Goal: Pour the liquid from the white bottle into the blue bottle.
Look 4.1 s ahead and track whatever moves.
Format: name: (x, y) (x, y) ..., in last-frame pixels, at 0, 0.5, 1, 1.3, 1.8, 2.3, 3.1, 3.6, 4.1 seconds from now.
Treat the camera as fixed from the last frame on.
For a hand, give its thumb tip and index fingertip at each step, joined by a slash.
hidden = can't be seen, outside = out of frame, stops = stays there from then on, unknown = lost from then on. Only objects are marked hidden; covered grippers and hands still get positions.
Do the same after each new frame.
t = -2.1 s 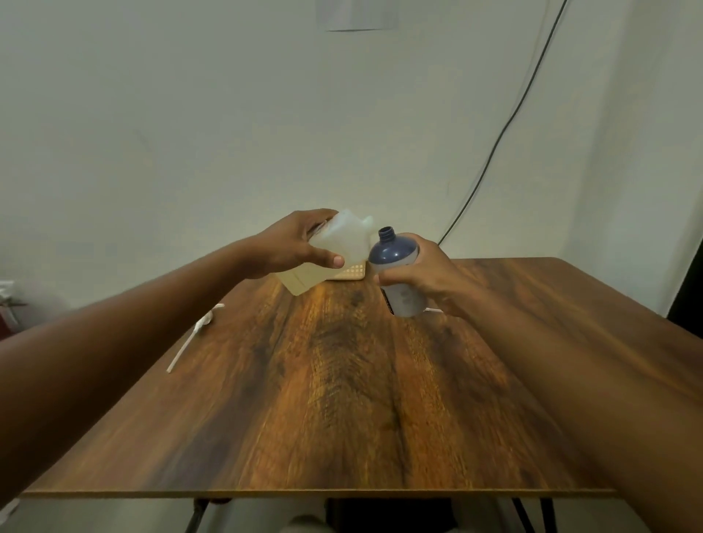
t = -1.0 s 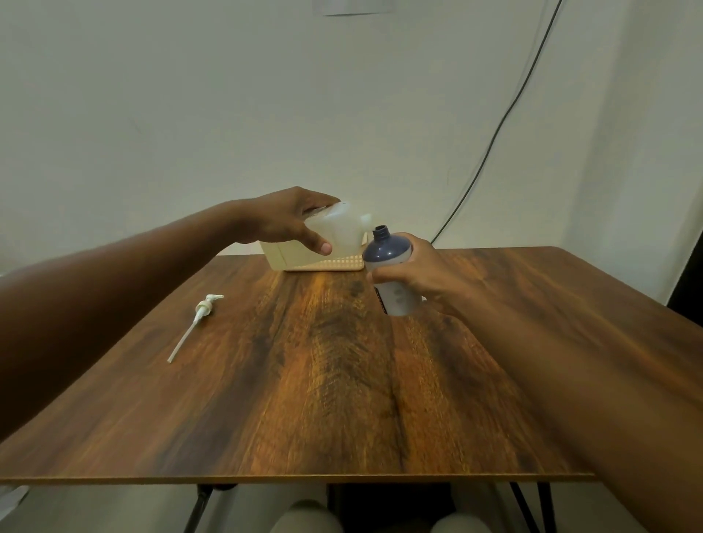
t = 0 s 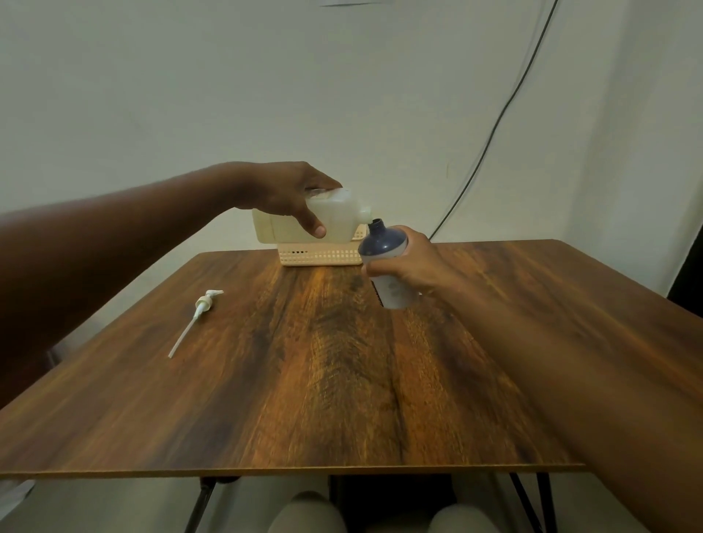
blue bottle with pale label: (388, 267) (386, 268) (385, 270) (384, 271) (383, 272) (382, 276) (380, 280) stops
right hand: (364, 267)/(374, 237) (364, 268)/(374, 239) (360, 270)/(373, 239) (358, 271)/(373, 241) (358, 273)/(371, 242) (357, 276)/(371, 244) (355, 280)/(370, 246) stops

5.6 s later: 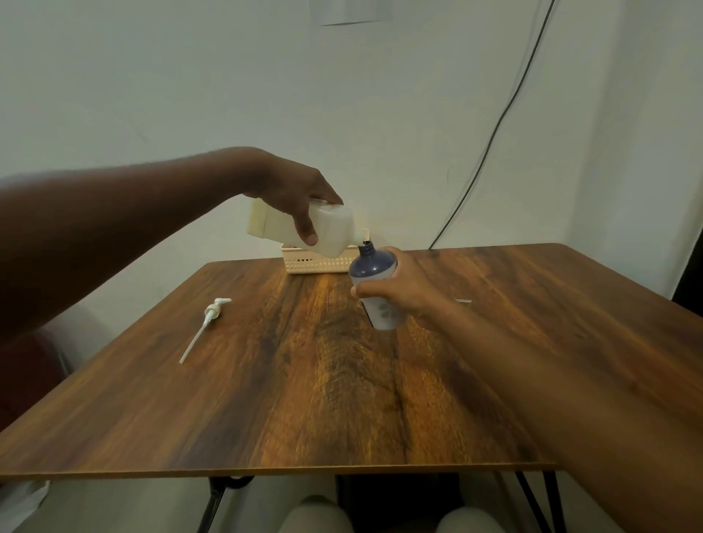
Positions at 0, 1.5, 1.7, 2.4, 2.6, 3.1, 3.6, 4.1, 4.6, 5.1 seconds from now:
translucent white square bottle: (303, 225) (303, 221) (304, 221) (305, 221) (304, 221) (308, 218) (317, 233) (255, 280) (239, 306) (245, 306)
blue bottle with pale label: (378, 288) (374, 292) (374, 292) (373, 297) (372, 298) (375, 283) (379, 260) (359, 274) (345, 287) (367, 288)
left hand: (317, 241)/(340, 216) (318, 238)/(341, 215) (319, 239)/(342, 216) (319, 241)/(344, 217) (321, 239)/(344, 216) (324, 234)/(344, 212) (330, 235)/(334, 211) (265, 285)/(262, 253) (242, 312)/(241, 280) (255, 272)/(231, 246)
right hand: (353, 288)/(367, 258) (348, 293)/(363, 262) (349, 293)/(363, 265) (346, 296)/(364, 268) (346, 296)/(362, 266) (348, 280)/(367, 254) (353, 253)/(373, 232) (334, 268)/(352, 247) (321, 283)/(341, 261) (343, 285)/(362, 261)

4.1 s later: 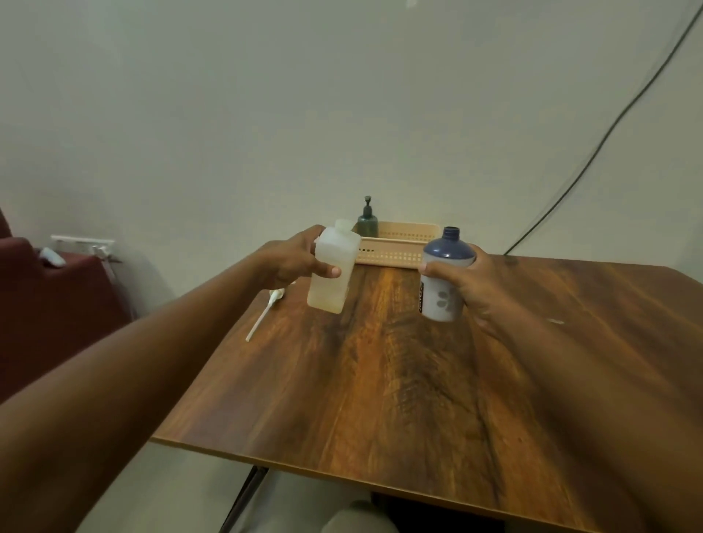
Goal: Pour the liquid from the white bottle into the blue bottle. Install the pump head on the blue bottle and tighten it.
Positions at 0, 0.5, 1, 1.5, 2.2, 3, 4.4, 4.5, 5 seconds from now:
translucent white square bottle: (333, 269) (309, 292) (319, 291) stops
blue bottle with pale label: (446, 277) (426, 289) (452, 293) (535, 301) (586, 323) (572, 313) (506, 311) stops
white pump head with short tube: (551, 321) (551, 321) (551, 321) (551, 321) (538, 304) (534, 253) outside outside (675, 266)
left hand: (343, 276)/(340, 240) (312, 300)/(312, 265) (332, 260)/(307, 229) (446, 252)/(427, 211) (491, 316)/(494, 294) (467, 266)/(466, 254) (469, 192)/(495, 177) (477, 205)/(500, 190) (499, 247)/(518, 232)
right hand: (421, 267)/(440, 246) (402, 281)/(423, 259) (427, 288)/(448, 263) (507, 291)/(535, 269) (560, 314)/(577, 293) (543, 304)/(563, 282) (477, 306)/(492, 283) (477, 310)/(496, 277) (472, 312)/(489, 280)

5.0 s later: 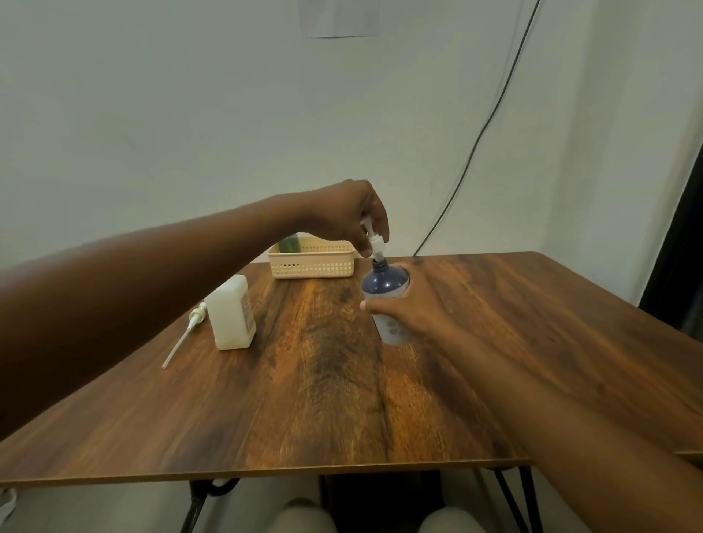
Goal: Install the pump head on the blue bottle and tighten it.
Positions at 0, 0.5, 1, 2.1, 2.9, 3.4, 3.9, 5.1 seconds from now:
blue bottle with pale label: (389, 303) (387, 301) (394, 292) (396, 287) (392, 297) (361, 282) (325, 236) (306, 242)
white pump head with short tube: (377, 246) (380, 250) (392, 236) (394, 231) (390, 238) (365, 226) (322, 193) (308, 218)
left hand: (370, 248)/(384, 235) (374, 267)/(389, 243) (389, 250)/(386, 216) (395, 239)/(378, 202) (398, 253)/(390, 216) (362, 240)/(377, 211) (277, 204)/(273, 178) (260, 250)/(252, 229)
right hand: (361, 305)/(376, 276) (359, 301)/(371, 272) (365, 287)/(382, 263) (367, 279)/(390, 252) (362, 287)/(383, 261) (358, 283)/(356, 254) (303, 231)/(331, 214) (291, 242)/(314, 231)

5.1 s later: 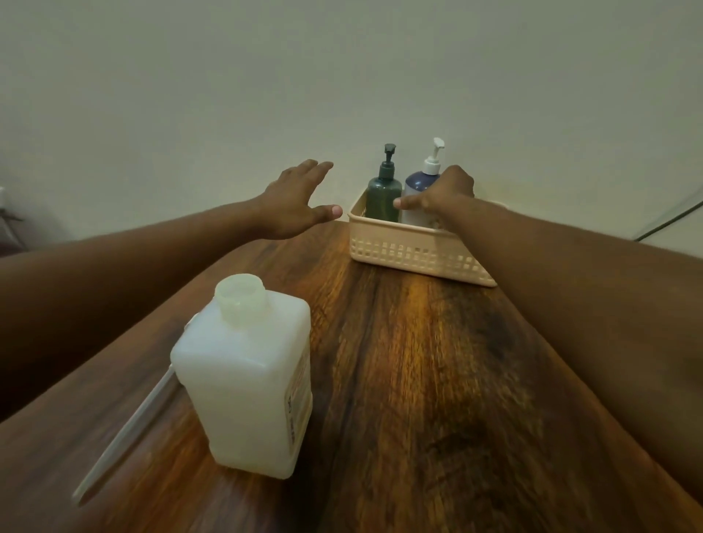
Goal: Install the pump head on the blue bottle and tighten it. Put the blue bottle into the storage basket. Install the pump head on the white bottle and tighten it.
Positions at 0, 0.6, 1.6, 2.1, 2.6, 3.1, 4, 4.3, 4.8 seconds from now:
translucent white square bottle: (248, 379) (248, 379) (243, 400) (331, 390) outside outside hidden hidden hidden
white pump head with long tube: (168, 376) (168, 376) (168, 376) (178, 353) (412, 352) hidden hidden hidden hidden
left hand: (341, 208)/(330, 162) (325, 220)/(311, 177) (230, 317)/(227, 281) (211, 342)/(221, 299) (401, 272)/(426, 174) unknown
right hand: (393, 198)/(435, 183) (392, 201)/(439, 186) (173, 445)/(280, 278) (280, 404)/(361, 280) outside unknown

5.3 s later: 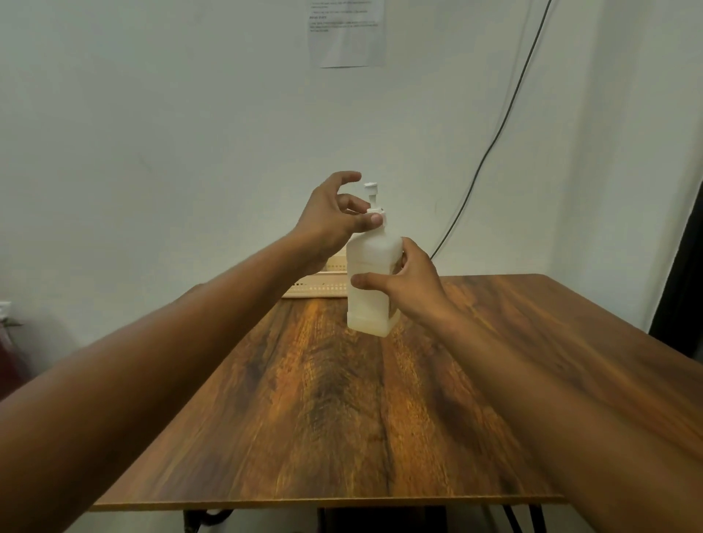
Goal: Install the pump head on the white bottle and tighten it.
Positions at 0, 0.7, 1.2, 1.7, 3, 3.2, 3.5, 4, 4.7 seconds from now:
white pump head with long tube: (373, 211) (375, 208) (380, 208) (379, 203) (381, 202) (380, 197) (379, 201) (384, 202) (382, 218)
left hand: (379, 220)/(358, 181) (366, 214)/(381, 210) (376, 207)/(385, 204) (378, 202)/(388, 203) (378, 203)/(393, 204) (388, 191)/(393, 201) (375, 201)/(390, 204) (379, 202)/(396, 202) (387, 225)/(395, 224)
right hand: (353, 274)/(383, 243) (355, 271)/(384, 238) (361, 268)/(386, 240) (358, 265)/(385, 236) (360, 263)/(384, 235) (359, 255)/(384, 227) (362, 264)/(377, 235) (371, 266)/(376, 240) (373, 273)/(376, 250)

